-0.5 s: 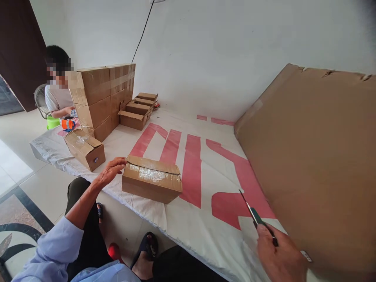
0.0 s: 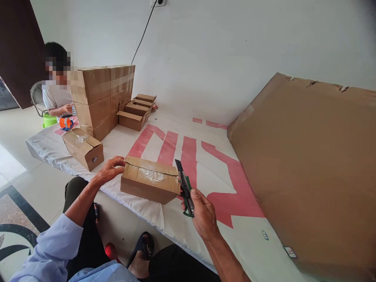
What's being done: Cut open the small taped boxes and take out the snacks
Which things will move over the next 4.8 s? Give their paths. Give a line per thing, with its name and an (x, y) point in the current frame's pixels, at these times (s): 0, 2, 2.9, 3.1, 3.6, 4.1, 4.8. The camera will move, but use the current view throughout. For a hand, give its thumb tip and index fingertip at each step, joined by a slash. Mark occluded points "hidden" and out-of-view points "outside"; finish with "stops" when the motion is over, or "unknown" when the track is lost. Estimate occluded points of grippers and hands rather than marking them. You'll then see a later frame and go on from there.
small taped cardboard box: (150, 179) (156, 186) (160, 186) (160, 186) (161, 193) (170, 202) (183, 205)
green utility knife: (186, 189) hidden (290, 244) stops
yellow snack box: hidden hidden (155, 180) (155, 180) (163, 187) (167, 187) (193, 162)
left hand: (127, 171)/(127, 169) (132, 178)/(138, 169) (129, 193)/(137, 157) (130, 194)/(138, 158) (137, 202)/(147, 166) (143, 207)/(149, 165) (152, 189)/(149, 156)

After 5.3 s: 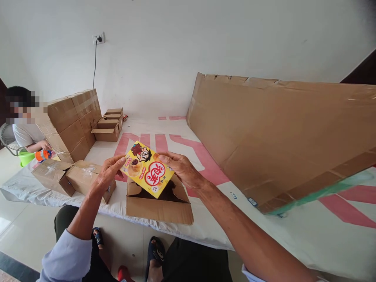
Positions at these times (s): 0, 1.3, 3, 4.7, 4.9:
small taped cardboard box: (159, 201) (159, 201) (158, 177) (106, 138) (105, 139)
green utility knife: (201, 200) (201, 200) (201, 200) (201, 200) (212, 204)
yellow snack box: (147, 168) (133, 154) (158, 143) (119, 136) (119, 136)
left hand: (126, 159)/(129, 159) (127, 159)/(128, 159) (143, 186)/(145, 187) (98, 144)/(100, 142) unknown
right hand: (159, 156)/(154, 158) (142, 162)/(140, 157) (163, 150)/(168, 147) unknown

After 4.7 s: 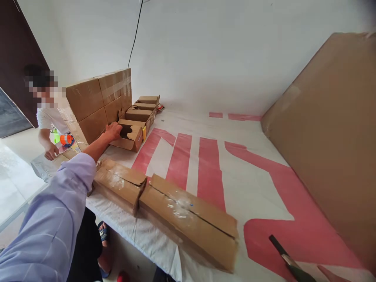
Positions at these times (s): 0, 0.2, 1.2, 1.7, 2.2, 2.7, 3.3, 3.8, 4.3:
small taped cardboard box: (188, 219) (188, 219) outside outside outside outside outside outside (260, 279)
green utility knife: (294, 267) (300, 274) outside outside outside (285, 260) (261, 255) outside outside

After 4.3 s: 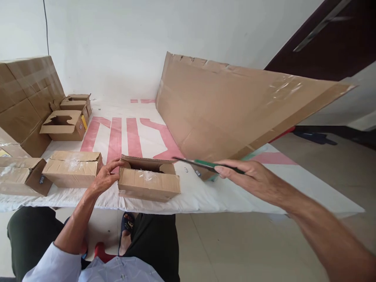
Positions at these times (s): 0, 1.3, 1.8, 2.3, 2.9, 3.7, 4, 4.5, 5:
small taped cardboard box: (149, 179) (144, 178) (146, 187) (142, 187) (136, 177) (141, 180) stops
green utility knife: (209, 165) hidden hidden hidden (184, 182) stops
green and white snack pack: hidden (138, 184) (139, 189) (137, 182) (137, 162) (131, 173) (123, 149) (119, 145) (119, 145)
left hand: (123, 177)/(128, 165) (125, 201)/(120, 159) (129, 207)/(118, 164) (130, 204)/(119, 164) (124, 189)/(115, 157) (135, 173)/(135, 156) (123, 152)/(126, 142) (120, 159)/(123, 136) (121, 159)/(124, 138)
right hand: (211, 167)/(208, 171) (156, 174)/(161, 180) (146, 184)/(146, 186) (145, 184)/(142, 183) (143, 166)/(133, 164) (131, 160)/(130, 153) (125, 164)/(123, 155) (119, 160)/(119, 152) (119, 161)/(117, 151)

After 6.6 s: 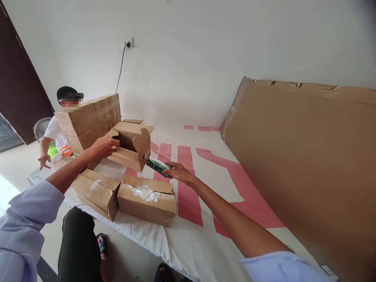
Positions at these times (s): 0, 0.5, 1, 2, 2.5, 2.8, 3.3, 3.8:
small taped cardboard box: (129, 146) (112, 154) (114, 160) (124, 143) (126, 137) stops
small taped cardboard box: (147, 200) (147, 200) (147, 200) (147, 200) (147, 200) (147, 200) (146, 196) (184, 219)
green utility knife: hidden hidden hidden hidden hidden hidden (272, 255) (234, 231)
green and white snack pack: (157, 167) (134, 165) (132, 161) (139, 144) stops
left hand: (112, 150)/(117, 149) (96, 159)/(100, 160) (100, 166)/(103, 166) (118, 146)/(118, 145) (127, 144)/(125, 141) unknown
right hand: (162, 171)/(160, 168) (133, 167)/(135, 165) (130, 163)/(129, 158) (153, 165)/(150, 160) (192, 195)/(190, 189) (224, 220)/(221, 213) (278, 265)/(281, 269) (233, 228)/(229, 230)

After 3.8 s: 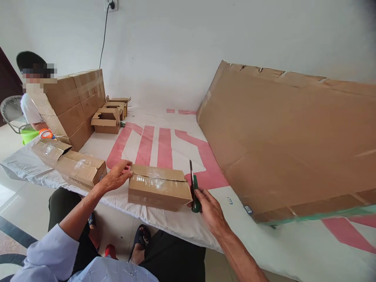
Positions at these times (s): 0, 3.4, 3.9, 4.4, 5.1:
small taped cardboard box: (159, 187) (143, 176) (147, 184) (152, 193) (149, 184)
left hand: (133, 173)/(134, 167) (143, 186)/(142, 185) unknown

